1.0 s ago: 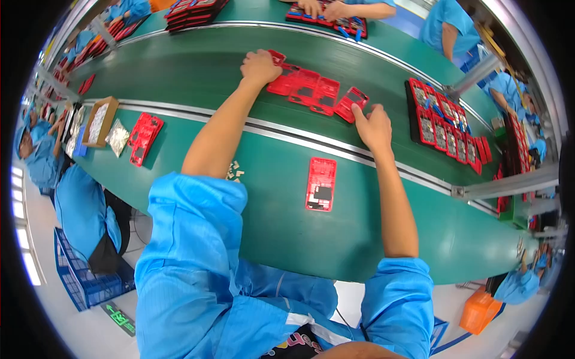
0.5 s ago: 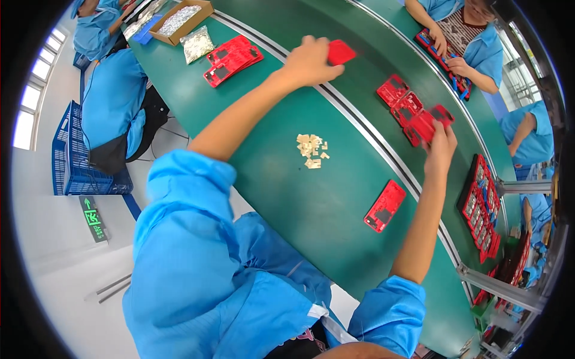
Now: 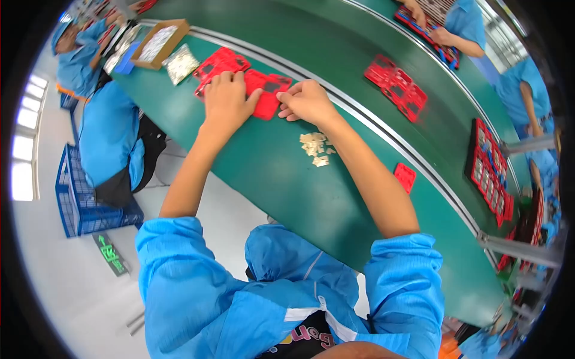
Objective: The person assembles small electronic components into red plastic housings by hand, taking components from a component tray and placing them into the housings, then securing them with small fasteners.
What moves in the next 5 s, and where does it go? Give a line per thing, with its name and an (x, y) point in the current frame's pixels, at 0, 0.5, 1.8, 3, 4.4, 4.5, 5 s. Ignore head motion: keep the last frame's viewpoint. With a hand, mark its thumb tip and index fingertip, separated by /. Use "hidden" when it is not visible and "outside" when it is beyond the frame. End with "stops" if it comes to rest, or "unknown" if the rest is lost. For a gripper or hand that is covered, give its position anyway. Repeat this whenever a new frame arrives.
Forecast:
red plastic housing: (380, 70) (376, 66) (299, 106) (303, 112) stops
red plastic housing: (396, 86) (390, 83) (325, 130) (326, 135) stops
red plastic housing: (412, 102) (405, 100) (393, 79) (357, 148) stops
red plastic housing: (403, 179) (403, 179) (403, 179) (409, 201) (388, 166) stops
left hand: (259, 89)/(243, 75) (379, 73)/(360, 63) (320, 135)/(313, 118) (403, 228)/(420, 198) (385, 179)/(384, 155) (385, 172)/(380, 148) (383, 176)/(380, 152)
right hand: (281, 96)/(287, 101) (406, 96)/(426, 105) (382, 78)/(413, 79) (420, 204)/(441, 181) (416, 210)/(430, 194) stops

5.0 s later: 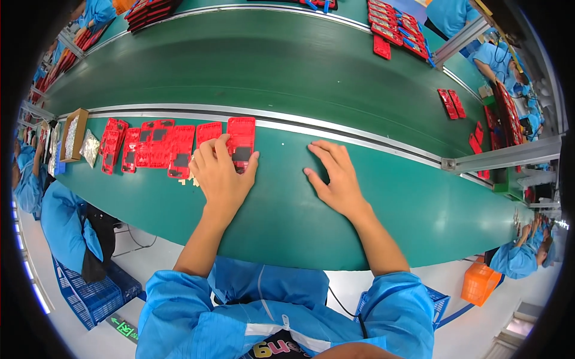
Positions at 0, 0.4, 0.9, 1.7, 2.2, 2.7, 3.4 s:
red plastic housing: (382, 47) (382, 47) (371, 47) (440, 100) (444, 109) stops
left hand: (251, 155)/(227, 137) (297, 201)/(294, 178) (299, 196)/(298, 175) (311, 195)/(304, 177) (314, 195)/(307, 183) (118, 226)/(117, 234) (115, 216)/(113, 213)
right hand: (310, 172)/(313, 149) (342, 98)/(345, 90) (358, 59)/(371, 55) (433, 102)/(441, 104) (384, 74)/(392, 67) (204, 197)/(207, 176) (210, 205)/(206, 186)

